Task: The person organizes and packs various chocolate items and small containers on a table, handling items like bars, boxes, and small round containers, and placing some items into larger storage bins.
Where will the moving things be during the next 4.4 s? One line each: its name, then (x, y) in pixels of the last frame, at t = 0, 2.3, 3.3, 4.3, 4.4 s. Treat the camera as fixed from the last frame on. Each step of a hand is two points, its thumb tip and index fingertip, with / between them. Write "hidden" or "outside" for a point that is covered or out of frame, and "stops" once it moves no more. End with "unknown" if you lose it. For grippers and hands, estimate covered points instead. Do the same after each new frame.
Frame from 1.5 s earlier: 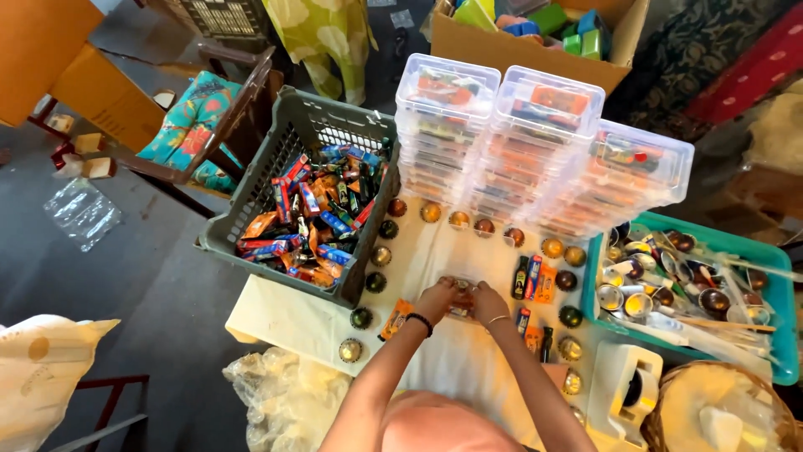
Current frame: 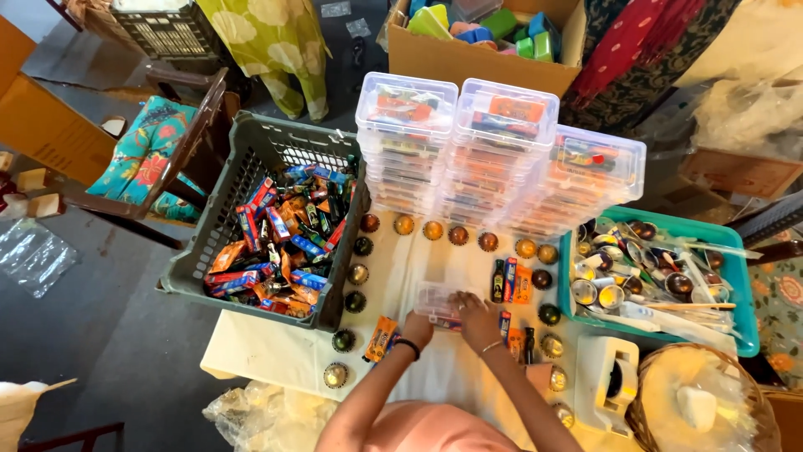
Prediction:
clear plastic box with lid: (440, 305) (611, 149) (594, 150) stops
clear packet of chocolate bars: (443, 316) (607, 147) (594, 149) stops
left hand: (428, 318)/(436, 315) (419, 412)/(432, 380) (418, 400)/(433, 381) (358, 259)/(335, 239) (366, 264)/(342, 245)
right hand: (459, 317)/(452, 302) (618, 201)/(632, 174) (519, 349)/(509, 346) (612, 451)/(610, 438) (657, 442)/(659, 432)

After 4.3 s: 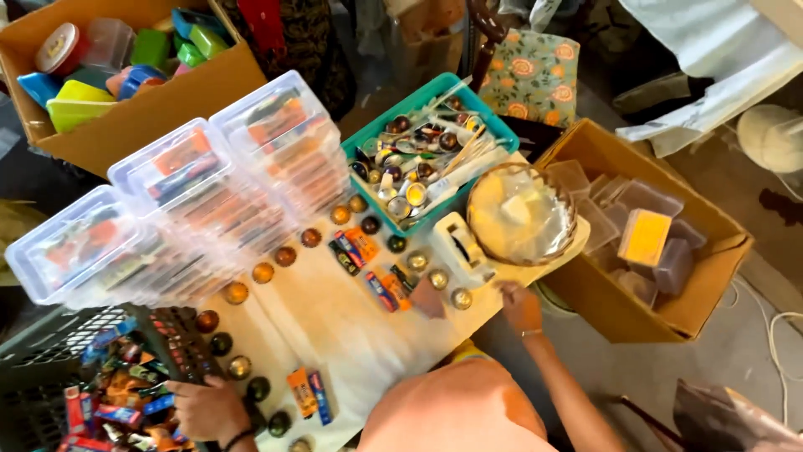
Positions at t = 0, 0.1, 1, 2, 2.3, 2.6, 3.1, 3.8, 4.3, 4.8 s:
orange chocolate bar: (301, 392) (301, 392) (301, 392) (301, 392) (301, 392) (331, 370) (380, 334) (352, 320) (330, 316) (290, 324)
small clear plastic bag: hidden hidden (499, 203) (367, 287) (301, 359) (210, 405) (302, 311) (314, 311) (316, 309) (306, 317)
white stone weight: (517, 211) (517, 211) (544, 198) (511, 211) stops
left hand: (207, 376)/(163, 387) (215, 373)/(172, 387) (488, 215)/(489, 218) (383, 297)/(374, 304) (303, 367)/(298, 371) (255, 390)/(245, 393) (323, 322)/(310, 306) (325, 321)/(317, 308) stops
right hand: (502, 290)/(494, 284) (517, 256)/(513, 248) (540, 198)/(551, 186) (374, 289)/(376, 285) (345, 332)/(338, 327) (298, 401)/(288, 400) (386, 339)/(383, 327) (367, 316)/(366, 308) (348, 311)/(349, 303) (338, 301)/(340, 300)

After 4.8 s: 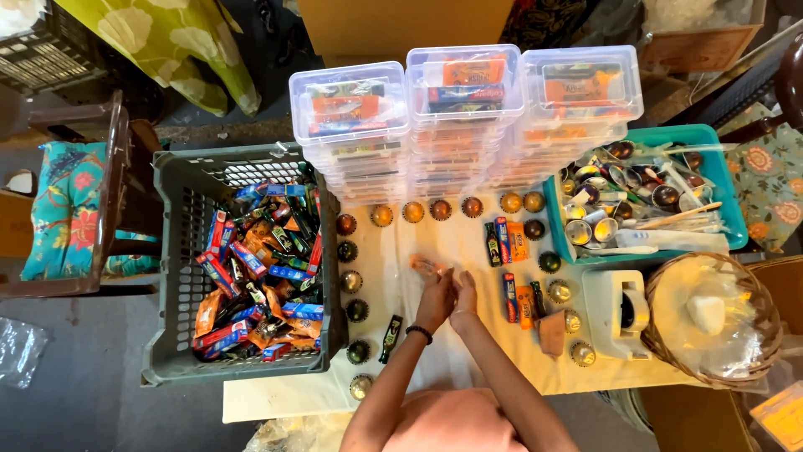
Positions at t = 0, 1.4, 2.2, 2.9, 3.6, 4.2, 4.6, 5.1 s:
orange chocolate bar: (427, 269) (422, 298) (422, 298) (422, 298) (422, 298) (422, 298) (422, 298) (422, 291)
blue and red chocolate bar: (433, 377) (433, 377) (433, 377) (433, 377) (433, 377) (433, 377) (473, 355) (409, 306)
dark green chocolate bar: (390, 339) hidden (451, 320) (432, 304) (420, 292) stops
small clear plastic bag: (427, 266) (407, 265) (409, 281) (416, 292) stops
left hand: (446, 289)/(449, 265) (418, 299)/(422, 285) (422, 306)/(420, 304) (405, 345)/(409, 316) (424, 345)/(418, 321) (436, 339)/(419, 323) (432, 324)/(429, 316) (434, 332)/(430, 327)
right hand: (461, 273)/(457, 271) (403, 366)/(401, 353) (464, 328)/(467, 317) (452, 310)/(452, 306) (447, 304)/(454, 286) (481, 361)/(479, 358) (481, 355)/(485, 345) (435, 320)/(435, 308)

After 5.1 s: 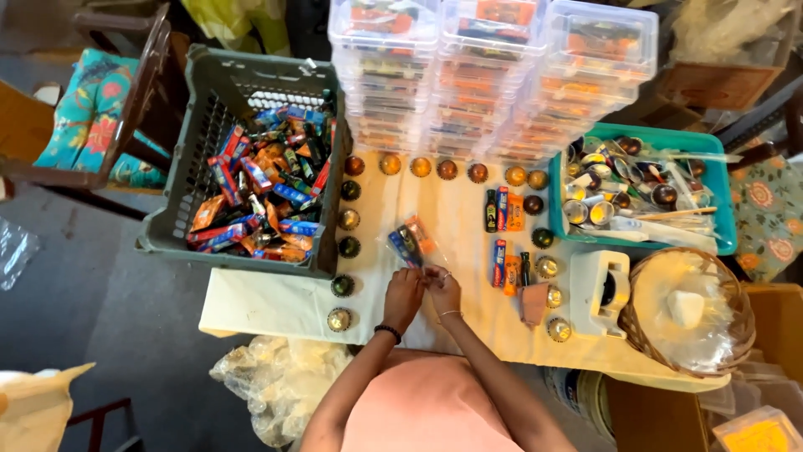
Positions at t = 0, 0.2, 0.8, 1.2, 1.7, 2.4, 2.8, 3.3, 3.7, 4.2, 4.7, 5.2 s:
orange chocolate bar: (418, 234) (423, 238) (406, 241) (406, 241) (406, 241) (406, 241) (406, 241) (414, 233) (406, 202) stops
blue and red chocolate bar: (403, 249) (402, 249) (390, 256) (390, 256) (390, 256) (390, 256) (390, 256) (395, 244) (383, 205) stops
dark green chocolate bar: (410, 242) (409, 245) (395, 251) (395, 251) (395, 251) (395, 251) (395, 251) (404, 239) (394, 204) stops
small clear plastic bag: (413, 247) (413, 251) (404, 254) (404, 254) (404, 254) (404, 254) (404, 254) (405, 242) (394, 206) stops
small clear plastic bag: hidden hidden hidden hidden (667, 298) (670, 298) (543, 309) (412, 280) (392, 243) (400, 255) (436, 256) (439, 270)
white stone weight: (686, 308) (686, 308) (686, 308) (682, 317) (700, 324) (713, 321) (673, 303) (696, 311) (674, 301) stops
left hand: (422, 283)/(419, 277) (420, 295)/(420, 290) (431, 294)/(427, 290) (656, 330)/(655, 313) (659, 307)/(659, 303) (652, 289)/(661, 278) (551, 304)/(560, 304) (399, 272)/(399, 269) (370, 223)/(377, 220) (380, 257)/(374, 273) (436, 295)/(439, 280) (436, 296)/(435, 297)
right hand: (425, 278)/(427, 268) (434, 295)/(438, 270) (592, 387)/(589, 380) (654, 323)/(681, 303) (692, 320)/(705, 308) (702, 325)/(725, 308) (663, 314)/(675, 291) (699, 299)/(722, 292) (493, 250)/(497, 235) (437, 234)/(432, 226) (454, 273)/(454, 272) (475, 257)/(489, 237)

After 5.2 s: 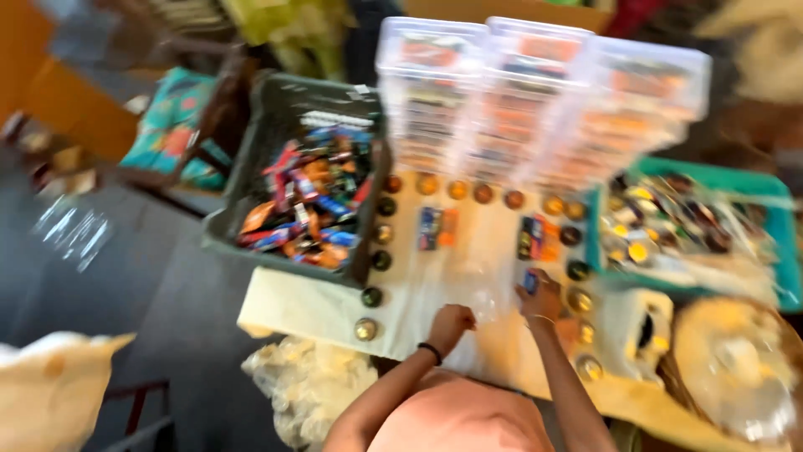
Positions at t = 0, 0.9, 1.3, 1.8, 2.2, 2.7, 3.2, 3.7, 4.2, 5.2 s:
blue and red chocolate bar: (531, 282) (502, 316) (502, 318) (510, 313) (505, 327) (510, 317) (498, 329) (492, 317) (488, 302) (478, 267)
small clear plastic bag: (477, 296) (473, 290) (467, 300) (463, 291) (455, 287) (454, 280) (455, 284) (470, 296) (454, 290) (474, 268)
left hand: (471, 323)/(470, 324) (470, 307)/(467, 307) (464, 311)/(463, 310) (459, 319)/(465, 306) (455, 314)/(466, 293) (450, 317)/(466, 293) (456, 312)/(468, 288) (475, 314)/(479, 292) (483, 298)/(477, 275) (500, 292)/(496, 267)
right hand: (515, 287)/(531, 269) (518, 324)/(522, 310) (527, 322)/(527, 320) (527, 332)/(525, 332) (518, 347)/(527, 337) (530, 338)/(522, 341) (520, 343)/(516, 340) (505, 323)/(500, 327) (485, 316)/(484, 311) (494, 295)/(487, 293)

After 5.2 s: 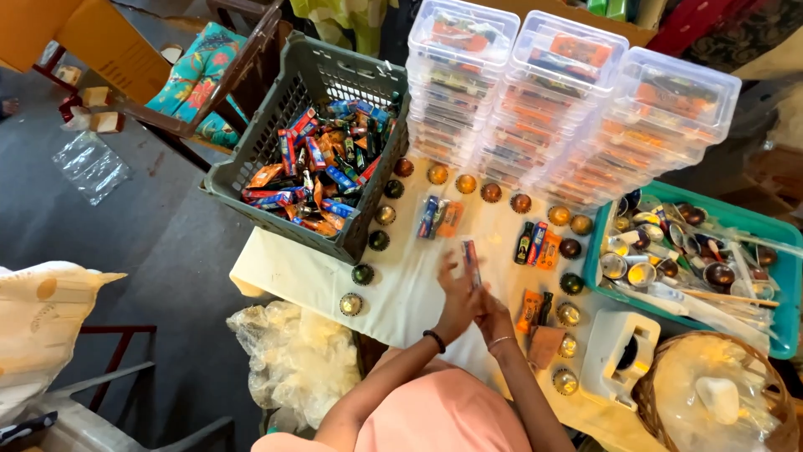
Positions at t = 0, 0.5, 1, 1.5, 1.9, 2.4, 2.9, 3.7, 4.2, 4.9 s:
blue and red chocolate bar: (472, 264) (453, 277) (455, 278) (453, 310) (431, 293) (430, 287) (430, 280) (435, 272) (439, 274) (439, 278)
dark green chocolate bar: (545, 309) (545, 309) (545, 309) (545, 309) (545, 309) (548, 314) (544, 310) (509, 322) (476, 319) (455, 280)
small clear plastic bag: (468, 265) (451, 271) (462, 279) (458, 304) (456, 307) (448, 310) (438, 302) (443, 291) (450, 289) (448, 285)
left hand: (488, 290)/(488, 265) (459, 273)/(460, 259) (469, 282)/(476, 269) (458, 304)/(464, 293) (447, 294)/(420, 277) (441, 300)/(435, 270) (444, 333)/(437, 294) (450, 318)/(452, 285) (454, 314)/(456, 286) (456, 326)/(458, 294)
right hand: (485, 295)/(478, 292) (474, 301)/(467, 299) (476, 315)/(472, 314) (471, 297)/(472, 293) (511, 316)/(527, 296) (527, 325)/(537, 305) (536, 311)/(548, 297) (517, 342)/(522, 333) (491, 334)/(484, 341) (523, 313)/(531, 304)

